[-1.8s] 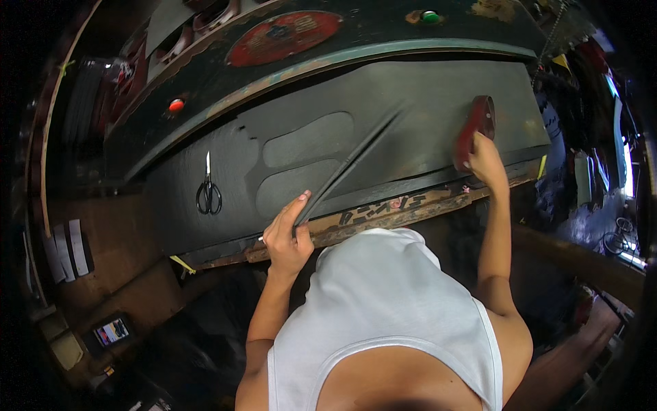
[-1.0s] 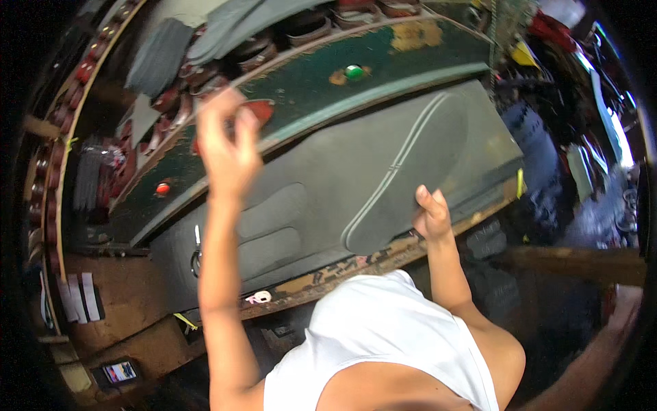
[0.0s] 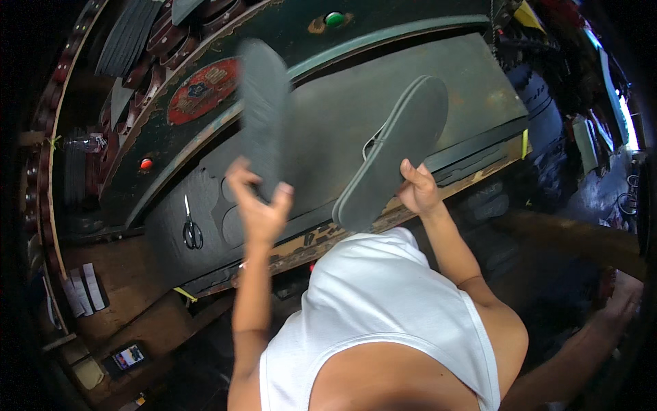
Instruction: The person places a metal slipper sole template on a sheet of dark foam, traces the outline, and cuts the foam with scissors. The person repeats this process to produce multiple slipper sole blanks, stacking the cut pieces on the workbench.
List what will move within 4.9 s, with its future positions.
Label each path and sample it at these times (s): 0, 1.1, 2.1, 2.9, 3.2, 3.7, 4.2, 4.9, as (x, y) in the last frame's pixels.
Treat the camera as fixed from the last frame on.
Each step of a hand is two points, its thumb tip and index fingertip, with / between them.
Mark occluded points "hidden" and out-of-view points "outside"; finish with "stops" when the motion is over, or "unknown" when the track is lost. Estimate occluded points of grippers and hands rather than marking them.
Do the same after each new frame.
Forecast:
pair of dark foam sole blanks: (395, 152) (329, 159) (330, 182) (331, 189) (334, 184) (325, 186) stops
pair of dark foam sole blanks with markings: (264, 118) (307, 159) (324, 176) (327, 185) (331, 180) (322, 182) stops
thin yellow pen refill: hidden hidden hidden hidden (308, 244) (299, 239) (289, 232) (288, 225)
left hand: (286, 186)/(255, 172) (322, 207)/(288, 186) (313, 212)/(295, 203) (303, 255)/(293, 242) (309, 249)/(301, 245) (312, 250)/(305, 247) (290, 227)/(286, 216) (294, 219)/(290, 222)
right hand: (406, 158)/(386, 143) (328, 128)/(341, 99) (344, 162)/(335, 132) (336, 185)/(314, 150) (346, 202)/(303, 179) (336, 204)/(296, 184) stops

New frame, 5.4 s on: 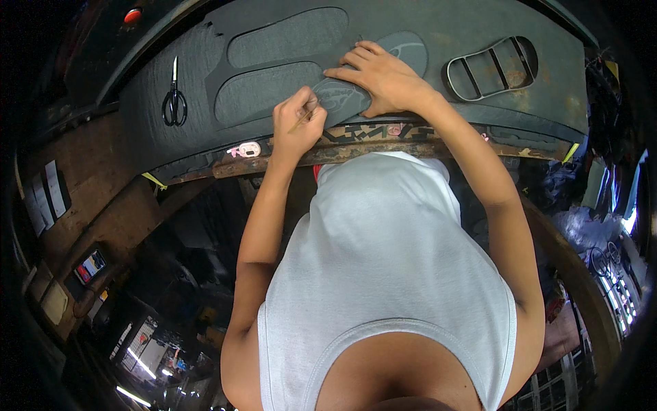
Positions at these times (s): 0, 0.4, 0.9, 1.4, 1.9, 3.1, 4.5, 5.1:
thin yellow pen refill: (303, 118) (303, 118) (303, 118) (304, 116) (306, 116) (317, 112) (296, 149) (308, 132)
left hand: (315, 105)/(308, 110) (316, 106)/(310, 110) (318, 105)/(312, 108) (320, 105)/(314, 108) (322, 105)/(316, 107) (331, 100)/(325, 105) (310, 122)/(305, 117) (317, 121)/(309, 127)
right hand: (368, 106)/(328, 71) (368, 107)/(328, 71) (367, 106)/(328, 71) (369, 106)/(327, 71) (369, 106)/(327, 71) (365, 104)/(329, 71) (349, 120)/(321, 72) (346, 119)/(321, 72)

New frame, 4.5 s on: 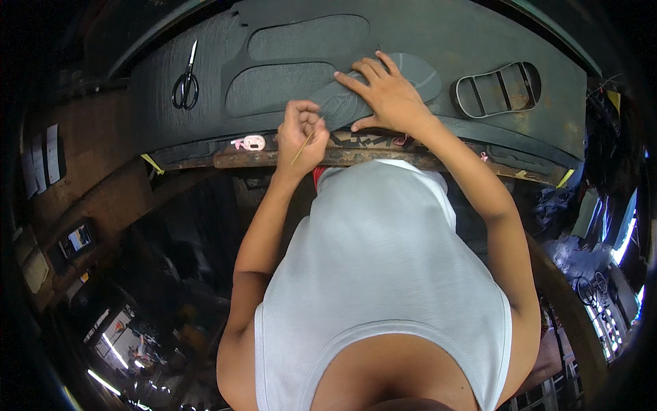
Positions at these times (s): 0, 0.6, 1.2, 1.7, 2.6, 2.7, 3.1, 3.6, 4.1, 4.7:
thin yellow pen refill: (303, 146) (317, 131) (314, 137) (315, 123) (313, 137) (316, 129) stops
left hand: (320, 122)/(316, 115) (326, 122)/(317, 126) (328, 119)/(319, 123) (326, 114)/(319, 120) (328, 119)/(320, 122) (326, 118)/(319, 122) (330, 115)/(321, 120) (330, 114)/(323, 119) (332, 112)/(324, 116) (335, 107)/(327, 109)

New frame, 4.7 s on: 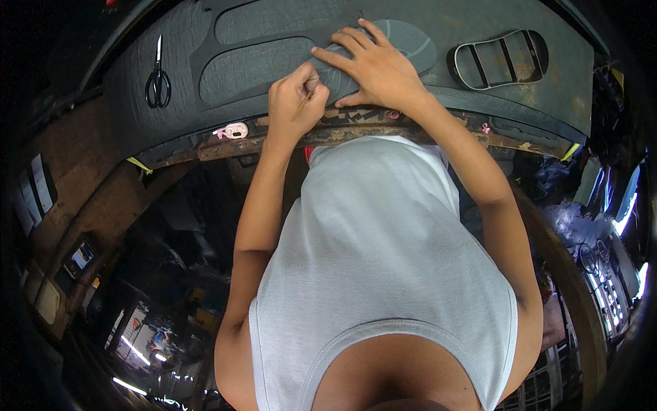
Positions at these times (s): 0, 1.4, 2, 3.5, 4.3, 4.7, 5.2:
pair of dark foam sole blanks: (362, 68) (362, 68) (363, 43) (342, 38) (356, 29) (360, 21) (378, 68)
pair of dark foam sole blanks with markings: (361, 63) (361, 63) (360, 36) (332, 32) (346, 23) (352, 17) (372, 62)
left hand: (317, 85)/(308, 88) (297, 94)/(299, 95) (282, 51)/(302, 44) (359, 83)/(311, 65) (363, 77)/(320, 54) (324, 55)/(306, 35) (346, 93)/(323, 71)
right hand: (341, 100)/(315, 50) (386, 49)/(380, 19) (408, 40)/outside (347, 16)/outside (358, 12)/outside (393, 12)/outside (435, 25)/(424, 22)

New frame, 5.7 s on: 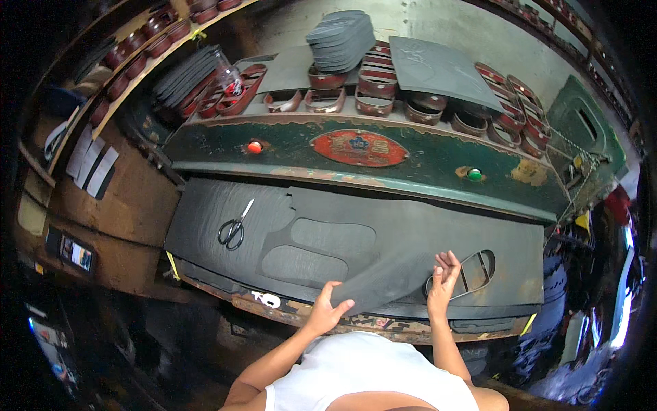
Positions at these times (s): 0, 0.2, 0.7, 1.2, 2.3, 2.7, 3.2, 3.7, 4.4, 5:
red metal sole die with three crossbars: (464, 275) (464, 275) (464, 275) (461, 276) (419, 267) (257, 126) (286, 74) stops
pair of dark foam sole blanks: (386, 283) (387, 263) (413, 265) (404, 169) (335, 19) stops
pair of dark foam sole blanks with markings: (386, 278) (389, 260) (417, 264) (406, 166) (333, 15) stops
small gray foam sheet: (441, 72) (441, 72) (441, 72) (441, 72) (441, 72) (441, 72) (441, 72) (444, 72) (531, 101) (512, 96)
red metal sole die with two crossbars: (425, 101) (425, 101) (425, 101) (425, 101) (425, 101) (425, 101) (425, 101) (425, 101) (425, 101) (417, 74)
left hand: (353, 301)/(343, 285) (354, 288)/(351, 280) (381, 297)/(377, 273) (344, 219)/(335, 180) (260, 84)/(264, 78) (224, 236)/(233, 233) (244, 249)/(251, 248) (280, 257)/(288, 255) (428, 151)/(433, 151) (447, 68)/(421, 63)
right hand: (434, 268)/(442, 252) (414, 287)/(419, 265) (421, 287)/(416, 272) (426, 293)/(449, 275) (399, 319)/(421, 277) (262, 194)/(259, 142) (285, 96)/(287, 72) (434, 80)/(421, 101) (541, 108)/(534, 114) (527, 115)/(518, 121)

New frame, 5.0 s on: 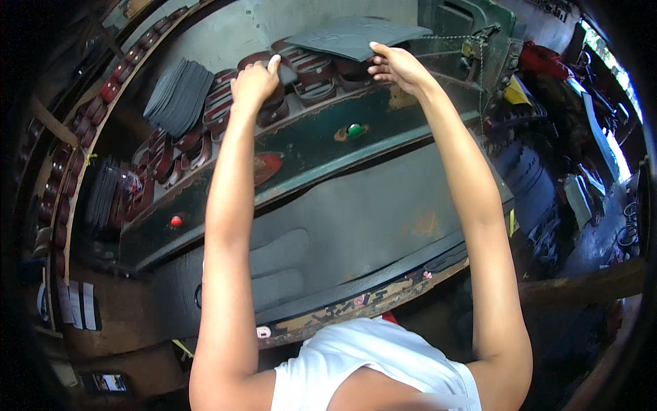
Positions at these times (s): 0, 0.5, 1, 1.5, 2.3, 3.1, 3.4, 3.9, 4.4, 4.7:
small gray foam sheet: (354, 37) (340, 48) (340, 48) (340, 48) hidden hidden hidden hidden hidden hidden
red metal sole die with two crossbars: (263, 78) (262, 151) (289, 283) (300, 275) (285, 246) (295, 250) (292, 254) (291, 251) (284, 251) (284, 251)
large dark foam sheet with sole cutouts: (344, 231) (344, 231) (343, 230) (344, 244) (359, 258) (352, 262) stops
left hand: (278, 57)/(259, 67) (236, 181)/(253, 164) (317, 319)/(303, 308) (311, 286)/(308, 272) (281, 234)/(286, 239) (267, 286)/(255, 270) (262, 288)/(252, 272) (263, 284)/(253, 271) (229, 273)/(220, 258) (152, 262)/(140, 254)
right hand: (372, 45)/(369, 56) (372, 162)/(387, 166) (382, 263)/(361, 248) (385, 258)/(360, 246) (396, 310)/(382, 290) (344, 252)/(343, 229) (343, 254)/(338, 233) (347, 250)/(343, 232) (347, 220)/(345, 202) (363, 128)/(379, 101)

